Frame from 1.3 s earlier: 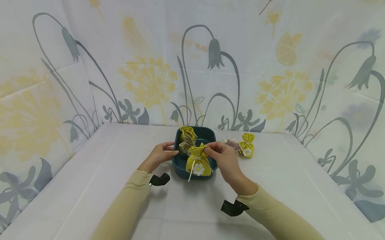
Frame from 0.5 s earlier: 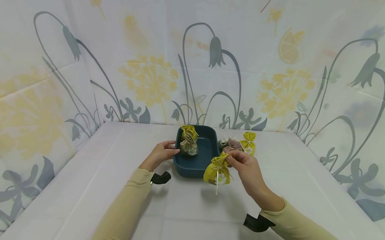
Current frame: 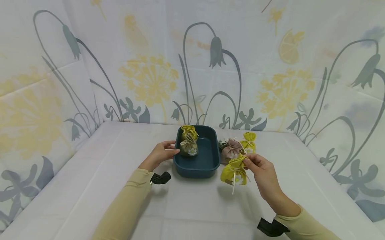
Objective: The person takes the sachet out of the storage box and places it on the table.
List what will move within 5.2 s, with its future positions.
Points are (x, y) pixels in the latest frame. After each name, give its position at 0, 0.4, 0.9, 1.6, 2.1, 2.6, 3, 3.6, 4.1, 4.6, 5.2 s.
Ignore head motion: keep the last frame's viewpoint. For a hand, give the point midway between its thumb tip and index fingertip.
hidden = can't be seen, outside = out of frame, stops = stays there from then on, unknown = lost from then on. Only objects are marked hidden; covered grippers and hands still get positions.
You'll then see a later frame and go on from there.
yellow drawstring sachet: (234, 173) (244, 169) (250, 159) (249, 153) (249, 154) (253, 156) stops
right hand: (244, 158) (256, 153) (263, 146) (258, 140) (258, 142) (268, 144) (265, 147) (254, 149) (243, 147) (231, 143) (220, 140)

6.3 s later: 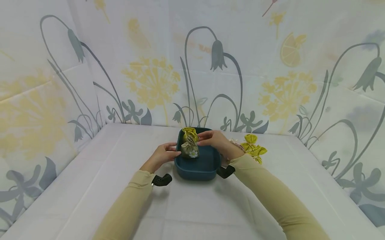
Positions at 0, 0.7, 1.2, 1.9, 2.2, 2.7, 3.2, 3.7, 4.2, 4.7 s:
beige drawstring sachet: (190, 149) (190, 149) (190, 149) (193, 151) (195, 151) (199, 153) (206, 156) (219, 160) (229, 159) (234, 159)
right hand: (199, 140) (192, 140) (196, 139) (202, 139) (204, 139) (207, 139) (216, 142) (230, 148) (242, 148) (248, 149)

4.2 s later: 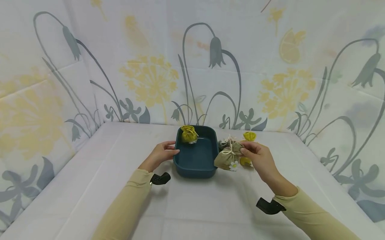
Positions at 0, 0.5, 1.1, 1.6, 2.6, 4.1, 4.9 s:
beige drawstring sachet: (227, 157) (232, 157) (234, 163) (232, 165) (228, 169) stops
right hand: (241, 146) (247, 147) (244, 151) (239, 153) (242, 146) (211, 139) (201, 130)

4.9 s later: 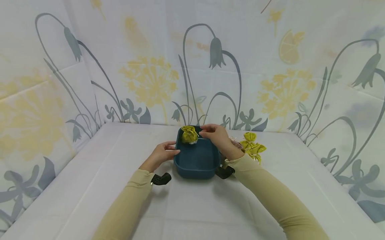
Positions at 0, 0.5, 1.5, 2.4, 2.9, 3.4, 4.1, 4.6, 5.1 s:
yellow drawstring sachet: (189, 135) (189, 135) (189, 135) (190, 143) (192, 145) (199, 152) (223, 162) (242, 169) (256, 170)
right hand: (202, 130) (198, 128) (192, 130) (195, 133) (198, 134) (208, 140) (235, 148) (255, 156) (268, 155)

